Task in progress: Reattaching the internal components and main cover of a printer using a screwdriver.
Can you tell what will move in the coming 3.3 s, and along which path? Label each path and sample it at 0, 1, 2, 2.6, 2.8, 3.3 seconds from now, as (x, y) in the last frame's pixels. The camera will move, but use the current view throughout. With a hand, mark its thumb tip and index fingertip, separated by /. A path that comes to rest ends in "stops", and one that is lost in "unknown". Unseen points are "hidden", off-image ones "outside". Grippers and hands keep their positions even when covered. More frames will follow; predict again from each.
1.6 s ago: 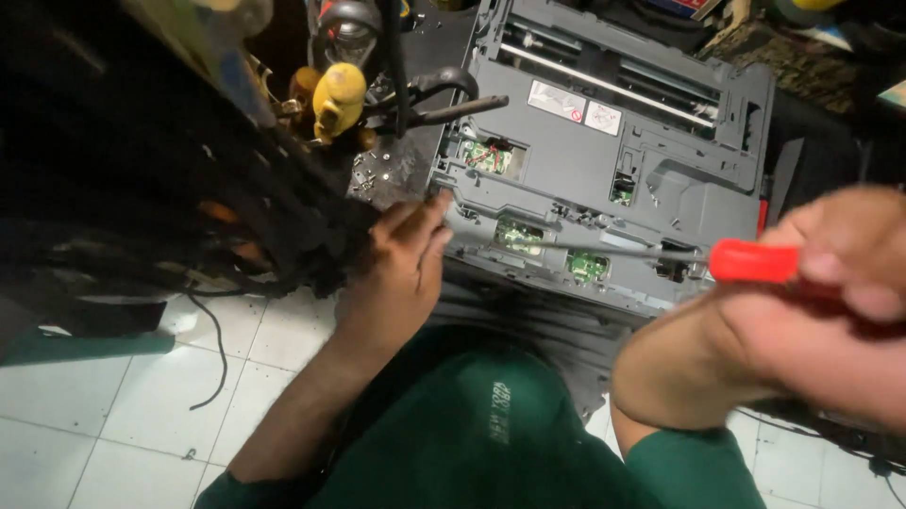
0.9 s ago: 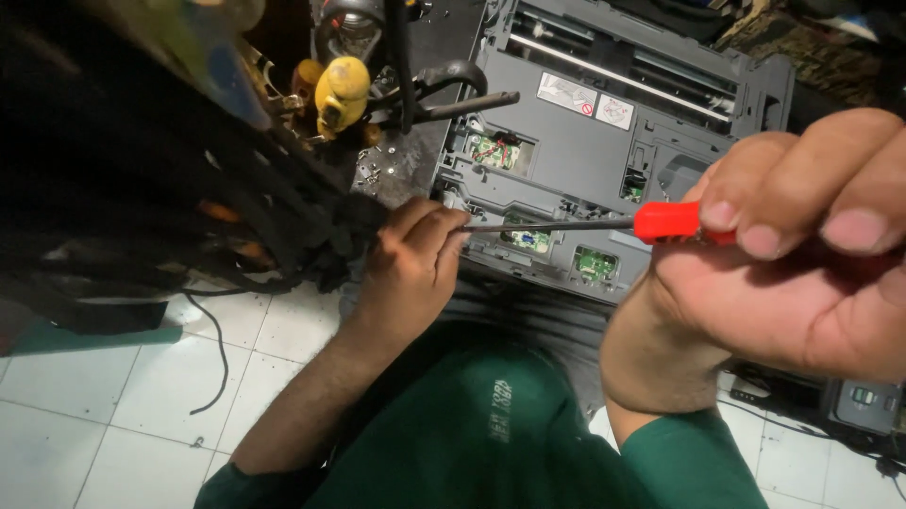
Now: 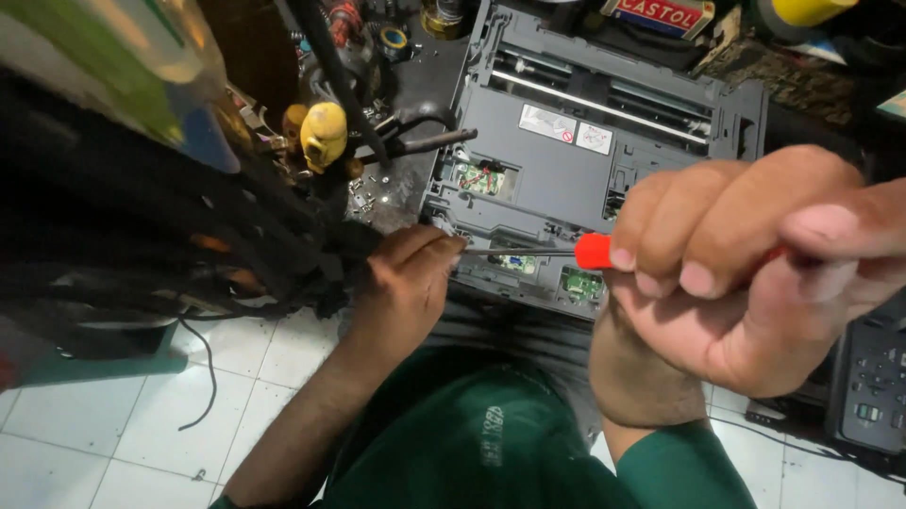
red-handled screwdriver: (590, 252) (572, 258) (490, 234) (464, 206) (461, 215) (464, 220)
left hand: (449, 251)/(461, 238) (459, 251)/(457, 240) (412, 295)/(435, 225) (426, 282)/(425, 237) (436, 280)/(427, 244) (435, 277)/(423, 257)
right hand: (800, 257)/(807, 235) (771, 279)/(767, 261) (643, 189)/(616, 168) (475, 126)/(433, 73) (447, 126)/(407, 64) (412, 241)/(444, 154)

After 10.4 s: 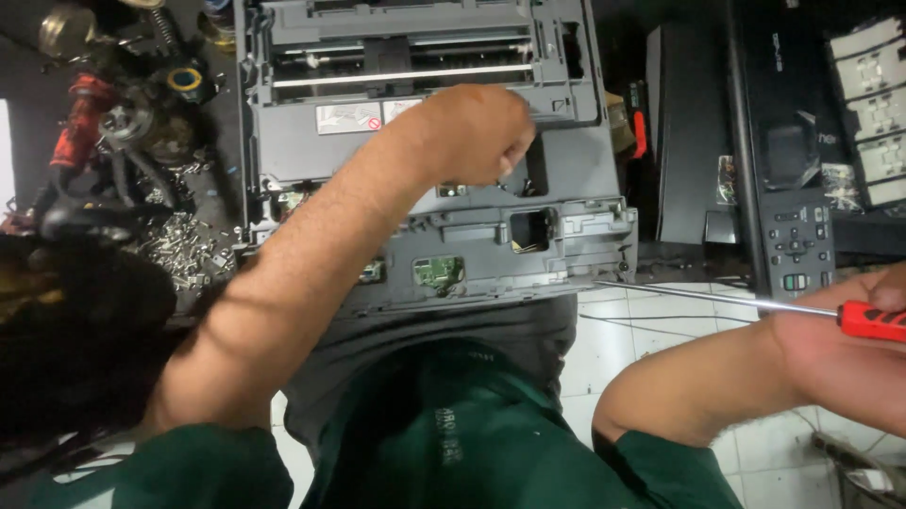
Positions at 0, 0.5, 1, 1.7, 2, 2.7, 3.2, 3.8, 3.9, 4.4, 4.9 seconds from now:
red-handled screwdriver: hidden hidden (548, 261) (420, 269) (245, 340) (17, 418) outside outside (109, 334) (96, 318) (122, 332)
small silver screw: hidden (289, 283) (297, 298) (314, 298) hidden hidden hidden hidden hidden hidden hidden
left hand: (494, 154)/(496, 170) (301, 289)/(301, 292) (313, 299)/(282, 273) (338, 301)/(299, 261) (327, 295)/(303, 267) (294, 318)/(283, 282) (296, 310)/(284, 291) (239, 337)/(225, 293) (211, 354)/(190, 278) (115, 359)/(162, 260) (204, 393)/(128, 275)

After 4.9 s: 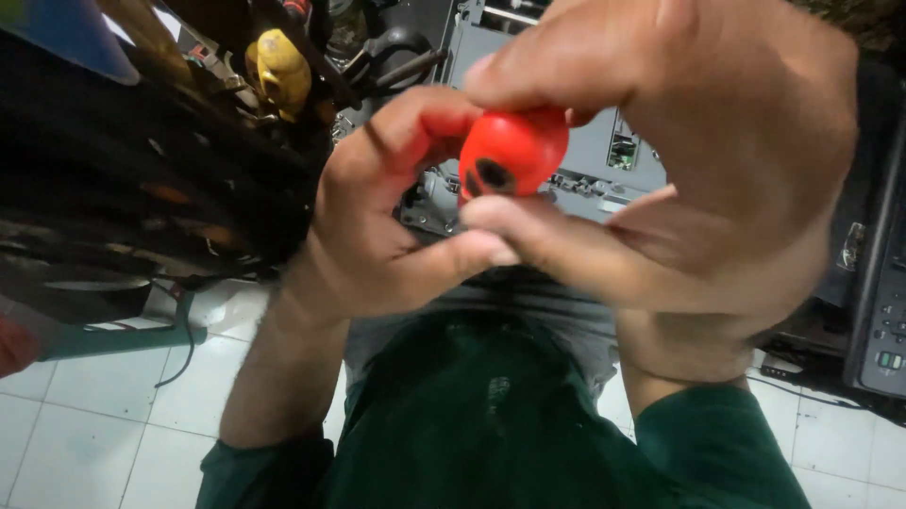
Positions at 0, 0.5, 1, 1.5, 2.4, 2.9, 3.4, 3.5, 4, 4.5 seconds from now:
red-handled screwdriver: (498, 163) (522, 158) (509, 165) (517, 185) (522, 171) (520, 188) (558, 224) (720, 267) (825, 301) (843, 189)
gray printer body: (595, 148) (595, 148) (595, 148) (595, 148) (595, 148) (595, 148) (595, 148) (595, 148) (672, 146) (663, 133)
left hand: (512, 249)/(479, 119) (501, 222)/(487, 154) (491, 213)/(493, 85) (503, 273)/(513, 119) (497, 275)/(517, 170) (473, 218)/(511, 221) (503, 270)/(533, 173) (489, 295)/(500, 208) (460, 224)/(435, 166) (448, 216)/(434, 112)
right hand: (499, 155)/(569, 105) (504, 150)/(568, 104) (524, 174)/(580, 133) (489, 186)/(533, 149) (445, 166)/(472, 138) (437, 203)/(455, 183) (563, 278)/(586, 256) (793, 330)/(904, 312) (832, 311)/(868, 292) (853, 207)/(891, 178)

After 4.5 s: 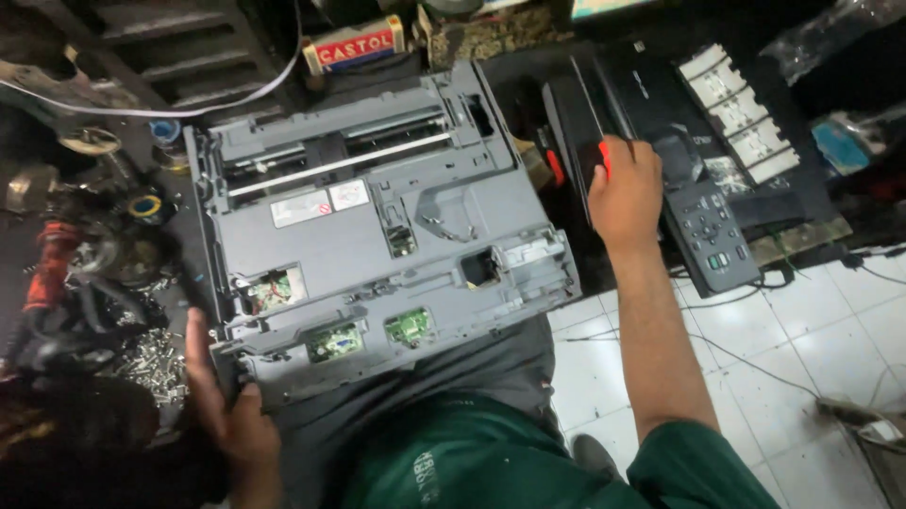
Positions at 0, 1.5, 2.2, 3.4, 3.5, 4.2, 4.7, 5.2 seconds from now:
gray printer body: (375, 238) (367, 317) (384, 319) (376, 269) (385, 261) (387, 242) (386, 234) (388, 225)
left hand: (257, 394)/(192, 321) (264, 469)/(253, 426) (257, 455)/(280, 441) (208, 409)/(209, 379) (199, 365)/(212, 345) (264, 346)/(218, 267) (259, 342)/(217, 257) (257, 339)/(230, 266)
right hand: (602, 171)/(606, 140) (620, 299)/(610, 255) (582, 344)/(587, 301) (569, 301)/(558, 283) (575, 299)/(563, 280) (576, 271)/(558, 255) (575, 262)/(554, 253) (571, 264)/(560, 236)

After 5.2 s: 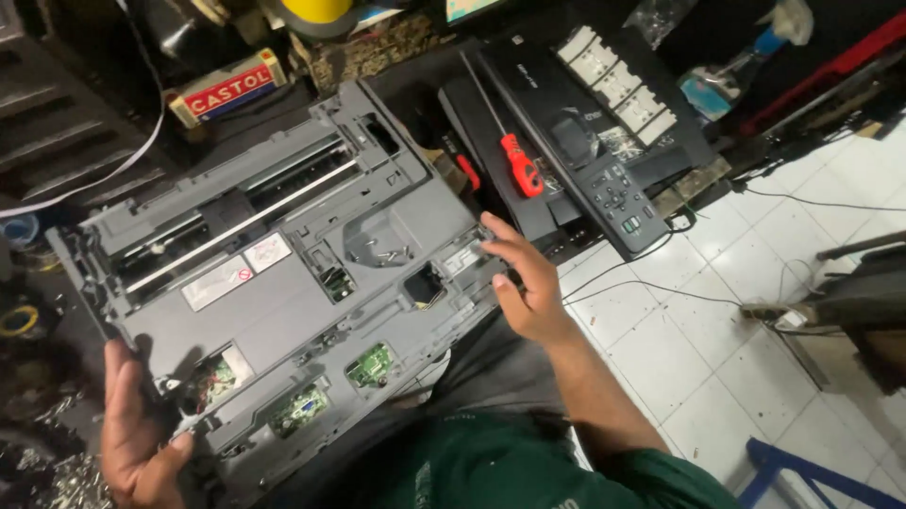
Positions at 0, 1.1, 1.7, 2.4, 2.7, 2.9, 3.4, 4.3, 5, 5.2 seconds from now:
gray printer body: (297, 290) (333, 334) (310, 339) (329, 332) (331, 319) (328, 312) (308, 340) (305, 335) (323, 298) (316, 321)
left hand: (189, 437)/(133, 370) outside/(160, 481) outside/(104, 502) (321, 493)/(372, 467) (327, 471)/(356, 471) (326, 465)/(354, 459) (267, 483)/(308, 478) (264, 465)/(299, 448) (274, 426)/(307, 406) (259, 476)/(326, 477)
right hand: (497, 272)/(480, 246) (528, 335)/(511, 271) (506, 374)/(497, 281) (417, 175)/(408, 145) (421, 133)/(411, 134) (408, 144)/(400, 124) (439, 180)/(430, 154) (413, 187)/(434, 158) (407, 170)/(428, 139) (414, 169)/(423, 143)

